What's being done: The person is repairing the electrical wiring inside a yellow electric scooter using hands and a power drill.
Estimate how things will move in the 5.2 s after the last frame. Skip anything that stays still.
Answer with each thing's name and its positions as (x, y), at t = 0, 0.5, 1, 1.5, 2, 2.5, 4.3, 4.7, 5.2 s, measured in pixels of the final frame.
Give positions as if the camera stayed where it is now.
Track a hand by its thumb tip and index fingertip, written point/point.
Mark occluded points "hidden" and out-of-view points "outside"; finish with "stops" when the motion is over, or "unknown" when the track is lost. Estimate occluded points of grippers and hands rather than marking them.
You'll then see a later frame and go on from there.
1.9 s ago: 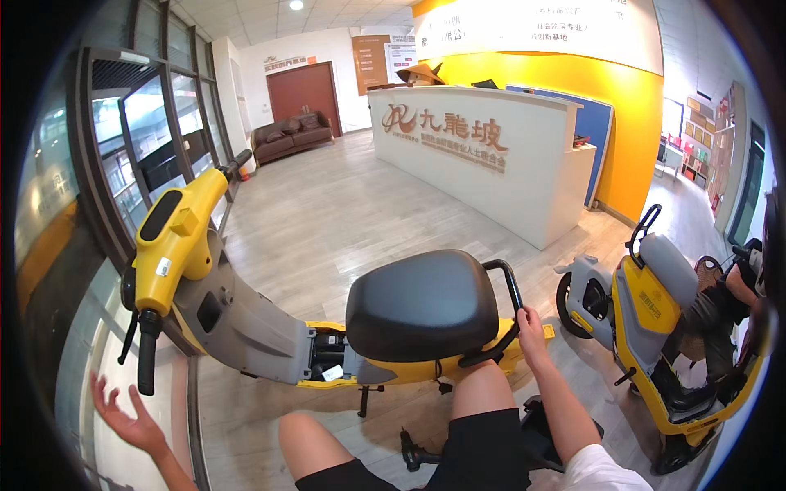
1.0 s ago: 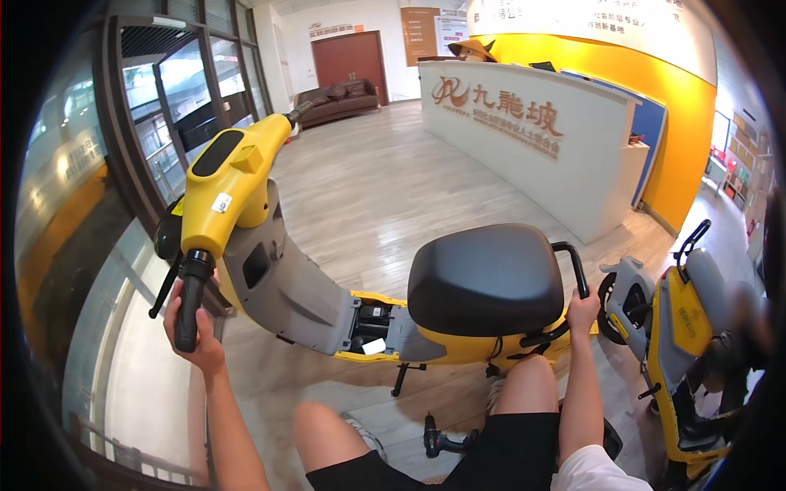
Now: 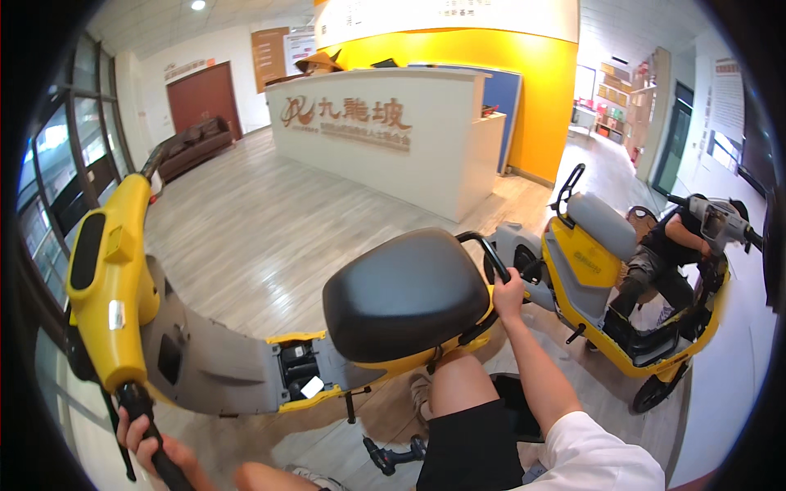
left hand: (158, 442)/(148, 439) (335, 471)/(327, 447) (356, 448)/(345, 443) (319, 399)/(309, 387) (321, 403)/(311, 392) (322, 404)/(311, 384) (293, 376)/(283, 377) (296, 370)/(284, 352) (299, 363)/(292, 352)
right hand: (499, 275)/(502, 274) (412, 376)/(413, 369) (412, 414)/(409, 405) (419, 413)/(412, 402) (412, 408)/(407, 400) (408, 405)/(402, 395) (409, 409)/(401, 399) (413, 409)/(405, 400) unknown

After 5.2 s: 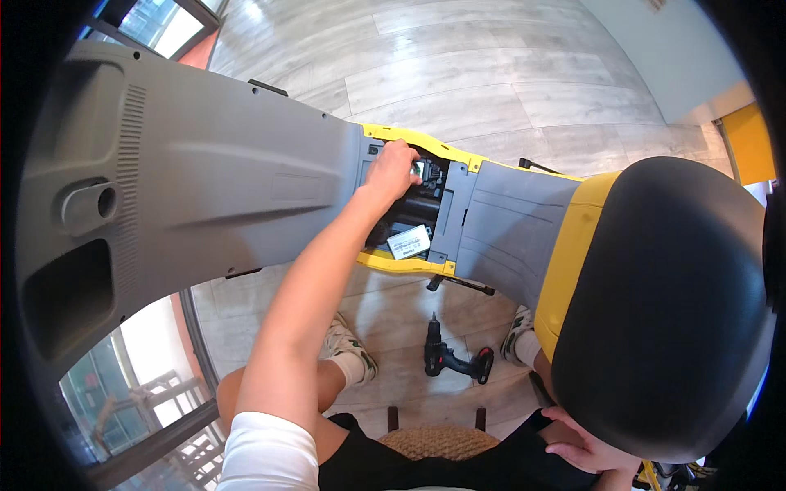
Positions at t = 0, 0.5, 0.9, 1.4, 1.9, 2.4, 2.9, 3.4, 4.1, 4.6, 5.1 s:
thin black cable with green connector: (385, 166) (384, 153) (412, 235) (410, 237) (422, 247) hidden hidden hidden hidden hidden hidden
left hand: (415, 180)/(412, 158) (394, 155)/(387, 153) (420, 239)/(416, 230) (420, 239)/(416, 229) (433, 257)/(431, 246) (414, 303)/(412, 299) (294, 331)/(286, 322) (290, 300)/(289, 297) (283, 291)/(283, 284) (281, 291)/(282, 289) (292, 298)/(288, 298)

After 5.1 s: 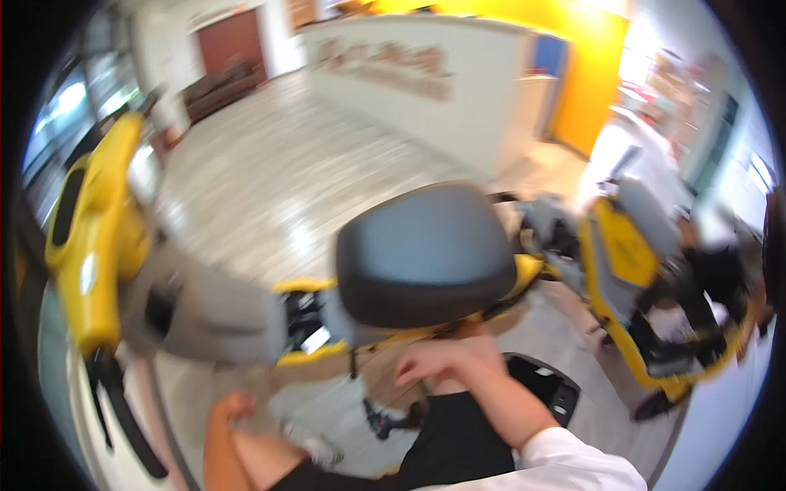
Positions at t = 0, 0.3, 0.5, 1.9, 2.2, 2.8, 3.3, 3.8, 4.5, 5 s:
left hand: (256, 402)/(254, 407) (261, 403)/(261, 405) (260, 402)/(261, 404) (260, 402)/(260, 403) (256, 401)/(255, 408) (250, 404)/(252, 407) (262, 401)/(262, 403) (264, 391)/(265, 393) (263, 397)/(262, 399) (256, 398)/(257, 401)
right hand: (400, 386)/(399, 381) (409, 381)/(401, 370) (409, 378)/(401, 368) (408, 378)/(400, 367) (397, 379)/(391, 367) (394, 377)/(396, 373) (394, 381)/(397, 377) stops

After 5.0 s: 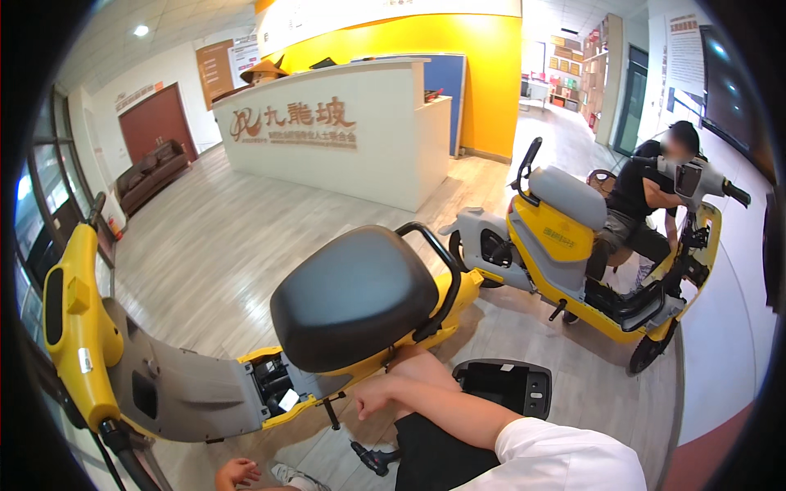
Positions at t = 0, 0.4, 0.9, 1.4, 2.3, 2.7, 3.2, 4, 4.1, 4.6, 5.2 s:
left hand: (253, 464)/(256, 467) (253, 462)/(254, 465) (251, 465)/(251, 467) (244, 452)/(244, 454) (229, 457)/(232, 461) (252, 446)/(252, 450) (244, 448)/(241, 448) (303, 381)/(291, 380) (306, 377)/(294, 378) (314, 374)/(303, 376) (298, 383)/(292, 386)
right hand: (361, 420)/(368, 414) (360, 420)/(367, 413) (358, 420)/(361, 413) (347, 429)/(348, 421) (350, 434)/(350, 427) (349, 435)/(345, 427) (639, 277)/(641, 270) (681, 259)/(694, 241) (684, 250)/(693, 232) (675, 247)/(683, 238) (536, 388)/(538, 387)

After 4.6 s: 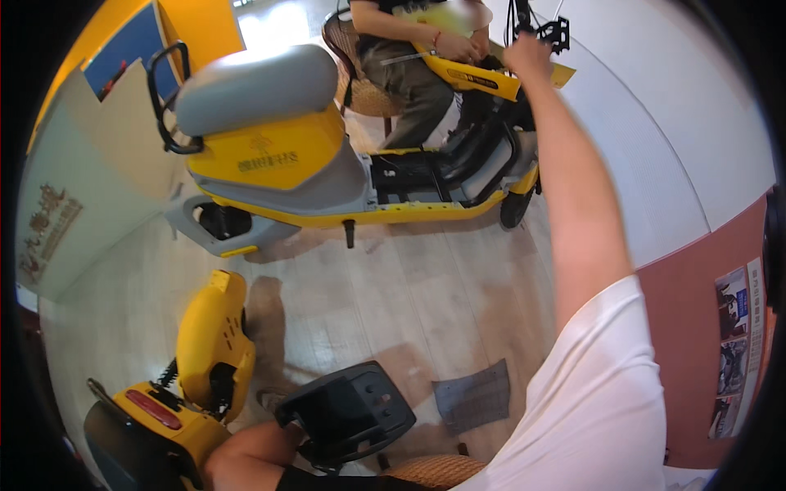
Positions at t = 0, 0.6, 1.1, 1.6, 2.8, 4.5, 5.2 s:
left hand: outside outside outside outside outside outside/(232, 490) outside
right hand: (506, 60)/(515, 43) (370, 407)/(372, 403) outside outside outside stops

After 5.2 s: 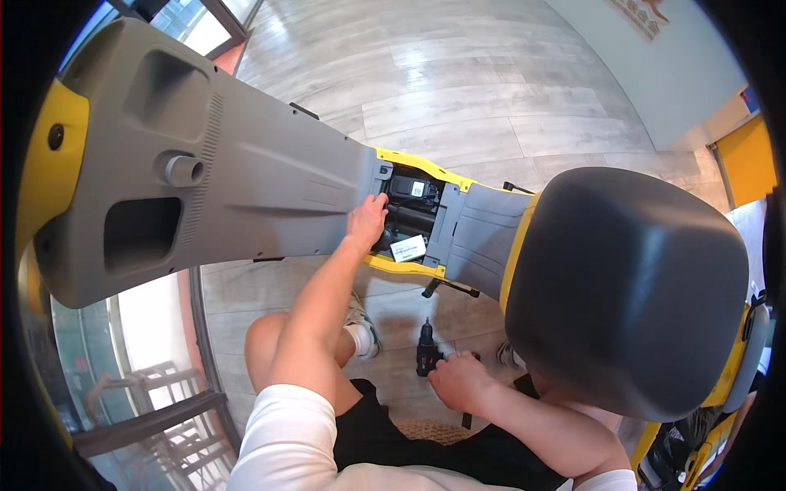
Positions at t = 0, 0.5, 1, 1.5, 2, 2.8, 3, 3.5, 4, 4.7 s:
thin black cable with green connector: hidden hidden hidden (416, 214) (409, 185) (408, 216) stops
left hand: (385, 211)/(385, 202) (384, 216)/(392, 203) (408, 220)/(395, 210) (414, 210)/(415, 185) (424, 189)/(426, 186) (408, 202)/(414, 177) (406, 200)/(412, 177) (406, 198)/(411, 179) (417, 211)/(416, 189) (393, 210)/(384, 188)

